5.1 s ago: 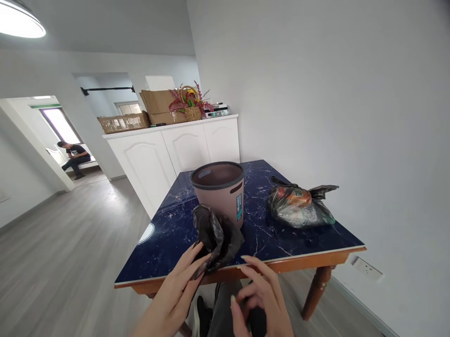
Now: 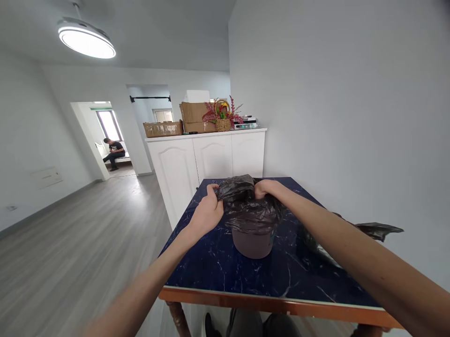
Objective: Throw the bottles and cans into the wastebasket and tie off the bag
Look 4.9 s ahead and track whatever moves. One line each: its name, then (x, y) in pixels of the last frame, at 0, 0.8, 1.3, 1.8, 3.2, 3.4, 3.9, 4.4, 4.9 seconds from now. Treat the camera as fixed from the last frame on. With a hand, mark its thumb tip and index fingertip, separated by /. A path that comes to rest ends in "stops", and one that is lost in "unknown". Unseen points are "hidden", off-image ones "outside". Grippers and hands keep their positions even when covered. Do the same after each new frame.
mauve plastic wastebasket: (253, 232) (253, 232) (253, 232) (253, 232) (252, 221) (262, 205) (300, 196) (310, 192) (310, 192)
black bin liner: (247, 204) (250, 199) (252, 190) (251, 195) (249, 198) (264, 187) (309, 180) (316, 179) (316, 179)
left hand: (219, 201)/(218, 189) (225, 189)/(220, 180) (225, 162)/(225, 175) (229, 180)/(227, 179) (210, 238)/(207, 245) (206, 238)/(204, 246) (207, 239)/(205, 247) (207, 240)/(206, 246) (208, 237)/(205, 243)
right hand: (242, 191)/(243, 185) (252, 188)/(255, 189) (277, 170)/(278, 175) (300, 204)/(290, 200) (257, 201)/(257, 202) (266, 187)/(266, 186) (302, 176)/(307, 173) (282, 227)/(275, 223) (280, 240)/(277, 242)

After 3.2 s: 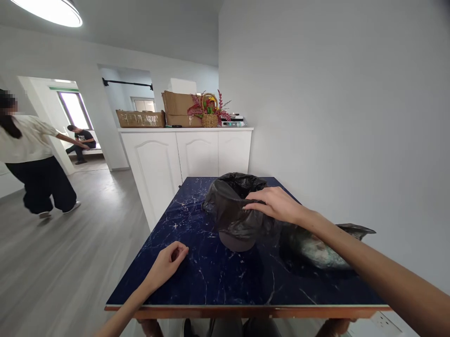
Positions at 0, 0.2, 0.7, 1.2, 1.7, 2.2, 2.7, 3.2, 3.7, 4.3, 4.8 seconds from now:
mauve plastic wastebasket: (238, 227) (248, 208) (284, 198) (294, 195) stops
black bin liner: (236, 201) (250, 189) (292, 183) (299, 181) stops
translucent black plastic bag: (318, 246) (318, 246) (318, 246) (318, 246) (318, 246) (318, 246) (318, 246) (318, 246) (318, 246) (316, 239) (274, 252)
orange soda can: hidden (324, 233) (324, 233) (324, 233) (324, 233) (324, 233) (324, 233) (324, 233) (324, 233) (320, 234) (272, 243)
left hand: (191, 247)/(187, 256) (187, 248)/(184, 257) (187, 249)/(184, 258) (188, 250)/(186, 257) (188, 246)/(185, 252) (190, 245)/(185, 250) (188, 246)/(185, 253) (188, 244)/(184, 252) (189, 241)/(184, 247) (186, 243)/(182, 250) (183, 246)/(182, 255)
right hand: (245, 206)/(244, 206) (253, 190)/(253, 189) (287, 179)/(291, 176) (269, 232)/(261, 227) (266, 246)/(263, 247) (266, 247)/(261, 247) (265, 249)/(262, 251) (266, 246)/(262, 250) (296, 237)/(287, 234) (317, 217)/(310, 221) (266, 225)/(276, 236)

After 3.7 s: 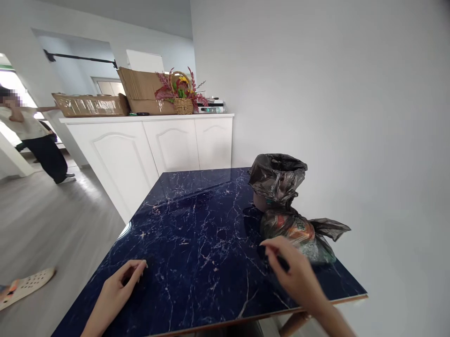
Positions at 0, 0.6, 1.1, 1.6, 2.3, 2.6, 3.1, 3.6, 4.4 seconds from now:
translucent black plastic bag: (299, 234) (294, 242) (253, 265) (211, 275) (208, 277) (206, 274) (214, 268) (197, 268) (201, 291)
orange soda can: (299, 229) (296, 236) (246, 256) (190, 262) (184, 278) stops
clear bottle with teal cap: hidden hidden hidden (188, 294) (193, 307) stops
left hand: (148, 266)/(145, 271) (143, 270)/(143, 275) (139, 275)/(141, 282) (145, 265)/(149, 268) (198, 242)/(192, 246) (171, 225)/(168, 232) (170, 226)/(178, 224) (149, 226)/(164, 221) (166, 328)/outside
right hand: (269, 252)/(260, 248) (293, 220)/(287, 222) (239, 236)/(251, 246) (216, 245)/(215, 247) (230, 261)/(225, 250) (240, 257)/(239, 258) (267, 242)/(257, 244) (194, 266)/(190, 251) outside/(191, 332)

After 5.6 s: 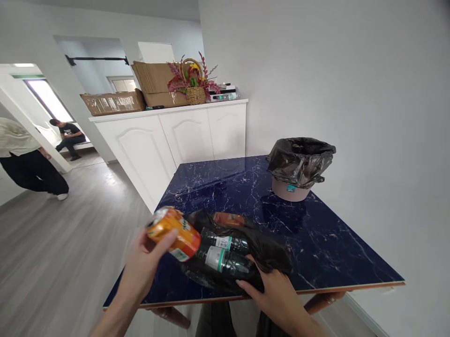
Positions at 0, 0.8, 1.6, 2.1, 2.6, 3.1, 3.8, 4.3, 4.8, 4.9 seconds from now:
translucent black plastic bag: (238, 251) (237, 238) (244, 235) (246, 238) (245, 246) (238, 247) (238, 248) (241, 240) (242, 236) (246, 240)
orange soda can: (174, 234) (152, 219) stops
clear bottle with teal cap: (225, 262) (225, 262) (239, 247) (237, 255) (173, 236) (121, 243) (132, 230) stops
clear bottle with teal cap: (226, 242) (226, 242) (226, 242) (226, 242) (226, 242) (226, 242) (226, 242) (239, 237) (241, 237) (225, 239)
left hand: (175, 227)/(172, 213) (162, 216)/(151, 208) (245, 247)/(250, 240) (243, 275)/(244, 244) (162, 231)/(176, 210) (126, 237)/(114, 233) (136, 235)/(102, 231) (234, 263)/(247, 247) (233, 245)/(239, 222) (226, 257)/(227, 227)
right hand: (244, 280)/(244, 256) (258, 248)/(252, 240) (263, 243)/(257, 240) (270, 240)/(264, 242) (269, 242)/(265, 244) (266, 245)/(263, 245) (264, 245)/(267, 236) (258, 250)/(257, 237) (255, 254)/(253, 239) (255, 253)/(253, 238)

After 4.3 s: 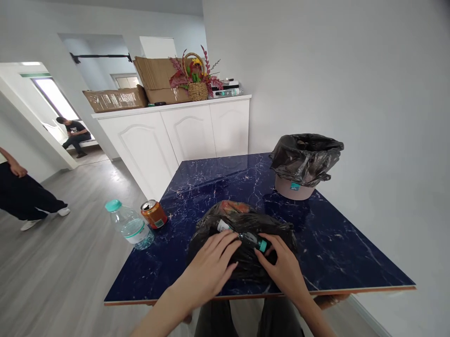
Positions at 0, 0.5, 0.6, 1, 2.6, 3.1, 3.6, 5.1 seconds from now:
translucent black plastic bag: (242, 239) (244, 235) (247, 239) (238, 243) (245, 244) (244, 254) (245, 266) (239, 266)
orange soda can: (234, 208) (234, 208) (234, 208) (234, 208) (237, 218) (261, 262) (230, 207) (166, 202)
clear bottle with teal cap: (239, 236) (241, 236) (223, 239) (78, 268) (114, 248) stops
left hand: (234, 262)/(248, 246) (234, 244)/(240, 220) (226, 256)/(227, 225) (99, 265)/(83, 255) (253, 292)/(249, 251) (223, 254)/(222, 236) (217, 255)/(213, 233) (214, 259)/(213, 239)
right hand: (259, 249)/(259, 236) (256, 253)/(254, 238) (256, 252)/(254, 237) (256, 253)/(255, 238) (240, 222)/(240, 214) (263, 274)/(261, 243) (229, 227)/(234, 195) (171, 208)/(167, 188)

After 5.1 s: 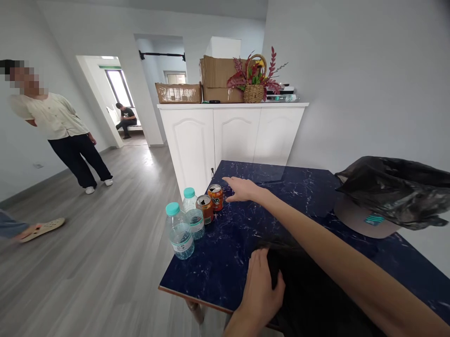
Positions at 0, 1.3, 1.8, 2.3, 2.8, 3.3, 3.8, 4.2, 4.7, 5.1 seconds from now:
translucent black plastic bag: (316, 290) hidden (297, 301) (320, 275) (338, 285) (331, 289) (319, 260) (312, 255) (303, 247) (300, 244)
right hand: (226, 202)/(222, 180) (324, 269)/(313, 258) (304, 272)/(300, 263) (380, 266)/(373, 263) (399, 270)/(397, 268) outside/(387, 302) (391, 284)/(378, 278) (361, 284)/(345, 254) (335, 270)/(328, 245) (336, 270)/(331, 243)

